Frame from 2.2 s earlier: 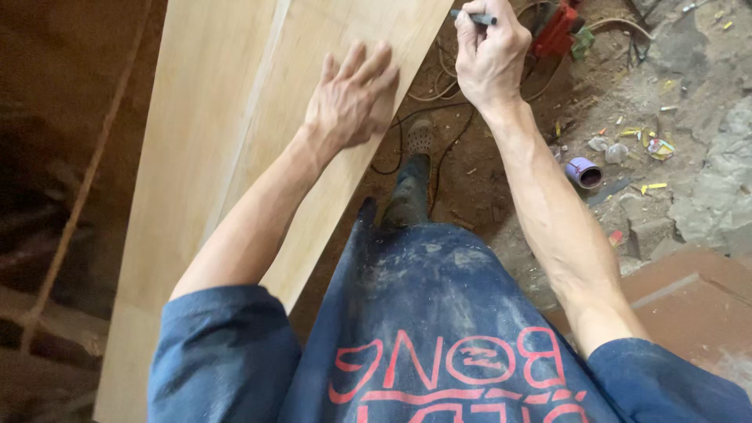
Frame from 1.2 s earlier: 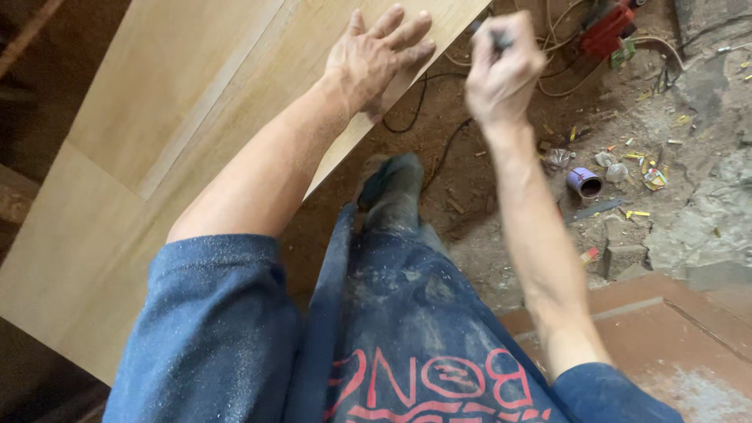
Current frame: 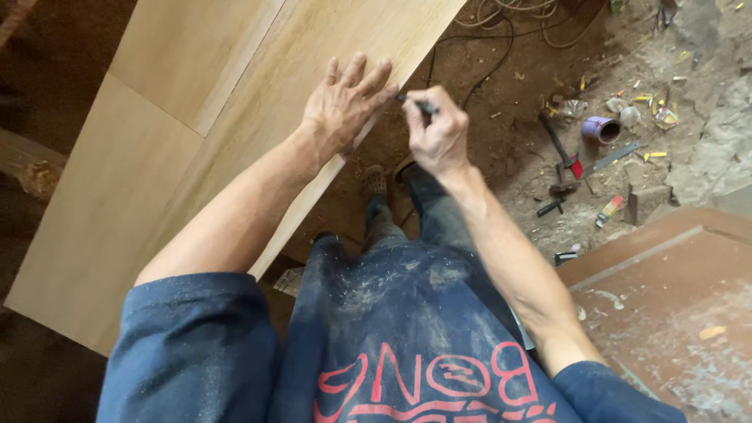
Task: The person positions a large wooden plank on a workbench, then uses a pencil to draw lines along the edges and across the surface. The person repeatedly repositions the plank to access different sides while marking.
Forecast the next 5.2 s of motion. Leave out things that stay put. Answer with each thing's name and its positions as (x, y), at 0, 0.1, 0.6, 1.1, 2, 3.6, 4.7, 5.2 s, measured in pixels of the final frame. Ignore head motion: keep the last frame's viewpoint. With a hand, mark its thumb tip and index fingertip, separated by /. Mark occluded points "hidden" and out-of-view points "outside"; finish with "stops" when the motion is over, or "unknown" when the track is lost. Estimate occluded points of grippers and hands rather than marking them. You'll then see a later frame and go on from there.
dark pencil-like marking tool: (419, 105) (434, 84) (483, 35) (429, 92) (390, 154) (293, 271) hidden (230, 352)
left hand: (345, 158)/(398, 84) (344, 162)/(398, 85) (342, 165)/(397, 83) (338, 161)/(397, 82) (261, 270)/(302, 209) (256, 273)/(285, 220) (189, 343)/(232, 296) (188, 344)/(231, 296)
right hand: (412, 99)/(415, 99) (429, 77)/(431, 80) (468, 25)/(473, 30) (422, 85)/(422, 87) (381, 151)/(383, 152) (287, 270)/(288, 264) unknown

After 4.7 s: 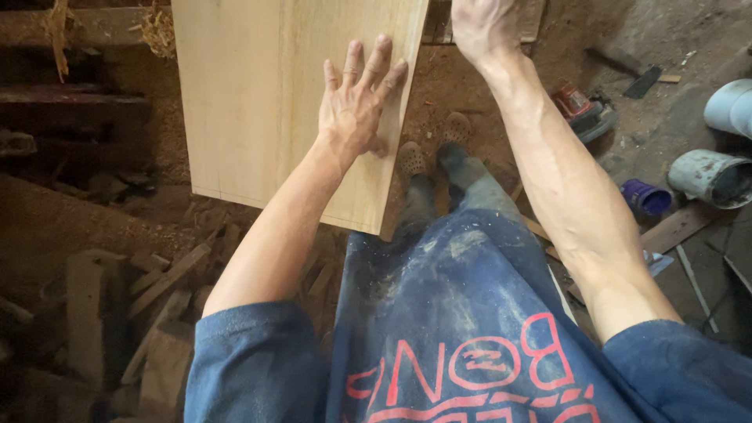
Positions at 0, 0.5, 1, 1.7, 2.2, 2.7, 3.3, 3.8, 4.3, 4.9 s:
dark pencil-like marking tool: hidden (437, 99) (432, 82) (412, 180) (416, 130) (401, 254) (446, 42) (483, 116) outside (223, 48)
left hand: (376, 157)/(404, 58) (376, 156)/(402, 60) (375, 155)/(399, 60) (377, 154)/(391, 65) (379, 153)/(385, 70) unknown

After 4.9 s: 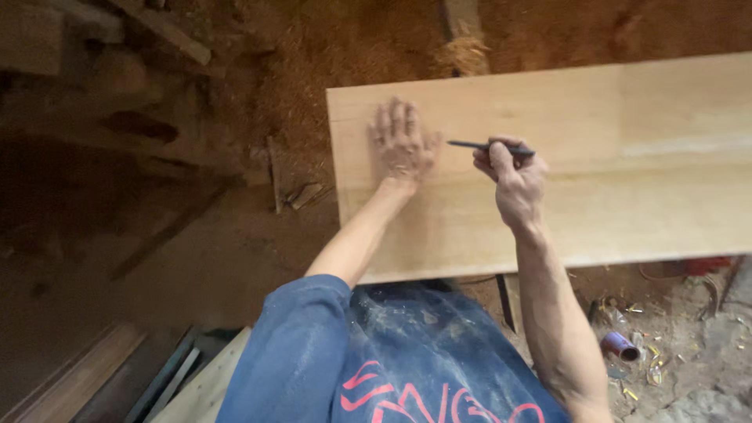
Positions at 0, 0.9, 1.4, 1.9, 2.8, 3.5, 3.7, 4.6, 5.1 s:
dark pencil-like marking tool: (490, 147) (373, 56) (355, 58) (472, 45) (359, 51) (578, 44) (586, 43) (628, 41) (624, 39)
left hand: (436, 136)/(410, 105) (424, 123)/(408, 100) (430, 125)/(414, 103) (426, 111)/(411, 95) (432, 131)/(413, 104) (451, 97)/(437, 78) (464, 89)/(455, 73) (469, 85)/(461, 69) (470, 90)/(465, 69)
right hand: (499, 145)/(493, 141) (373, 55)/(374, 51) (356, 59)/(356, 55) (466, 48)/(470, 42) (356, 50)/(358, 47) (574, 45)/(575, 44) (583, 44)/(589, 44) (625, 40)/(626, 43) (629, 30)/(630, 35)

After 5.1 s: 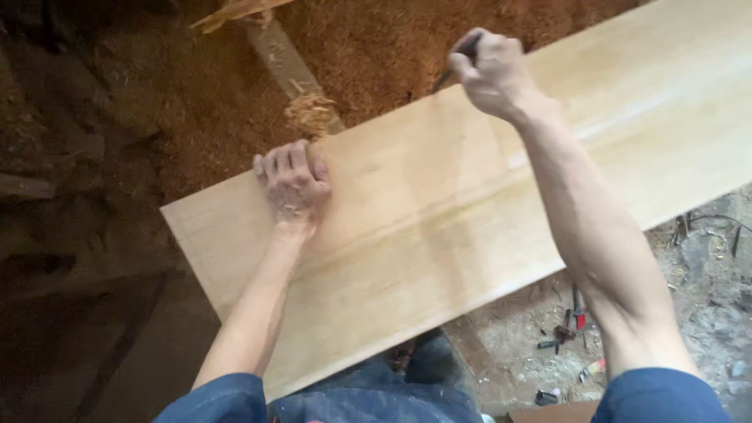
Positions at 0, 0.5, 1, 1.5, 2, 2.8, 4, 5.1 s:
dark pencil-like marking tool: (456, 62) (590, 102) (660, 97) (554, 27) (516, 33) outside outside outside
left hand: (322, 159)/(307, 140) (458, 168)/(422, 135) (508, 138)/(463, 118) (535, 107)/(487, 93) (538, 101)/(489, 91) (581, 69)/(545, 48) (618, 38)/(581, 32) (626, 30)/(589, 25)
right hand: (456, 53)/(461, 56) (598, 90)/(591, 91) (671, 83)/(661, 83) (556, 22)/(549, 24) (517, 35)/(509, 34) outside outside outside

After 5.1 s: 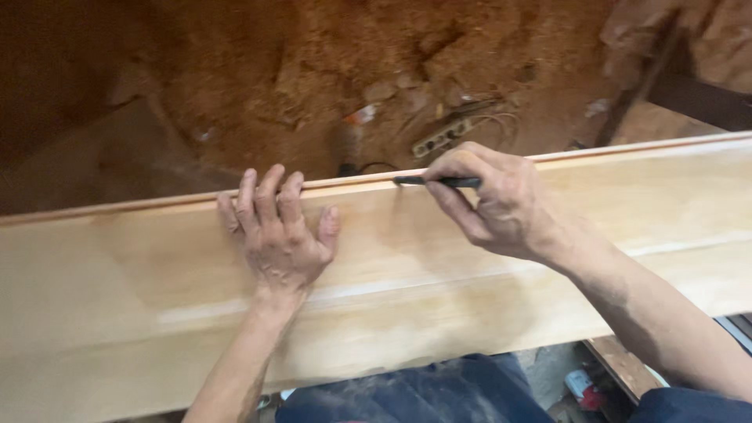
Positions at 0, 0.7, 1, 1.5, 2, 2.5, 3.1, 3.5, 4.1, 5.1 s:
dark pencil-like marking tool: (438, 181) outside outside (679, 149) outside outside outside outside outside outside
left hand: (338, 205)/(303, 174) (601, 158)/(558, 155) (598, 161)/(557, 149) (597, 155)/(564, 139) outside/(712, 148) outside outside outside outside outside
right hand: (438, 189)/(440, 177) outside outside (682, 151)/(681, 144) outside outside outside outside outside outside

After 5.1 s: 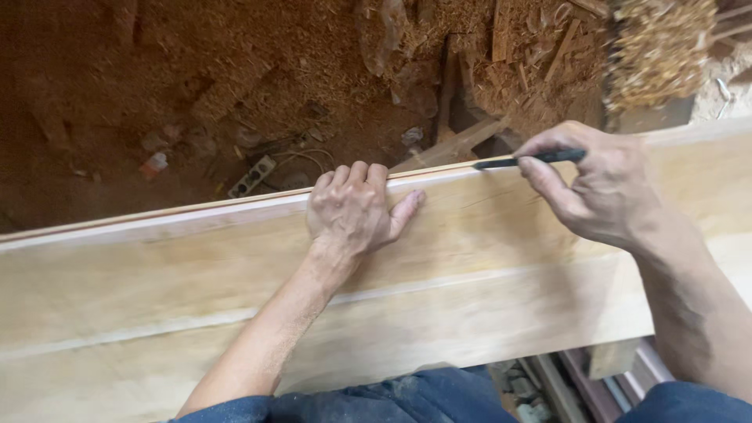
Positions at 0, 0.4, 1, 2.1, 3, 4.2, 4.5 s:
dark pencil-like marking tool: (530, 160) (659, 137) (711, 122) outside outside outside outside
left hand: (419, 196)/(372, 191) (465, 184)/(416, 174) (458, 186)/(410, 180) (659, 157)/(646, 125) (726, 143)/(713, 114) (718, 136)/(738, 108) (730, 137)/(720, 127)
right hand: (526, 166)/(526, 159) (649, 143)/(646, 139) (702, 126)/(696, 121) outside outside outside outside

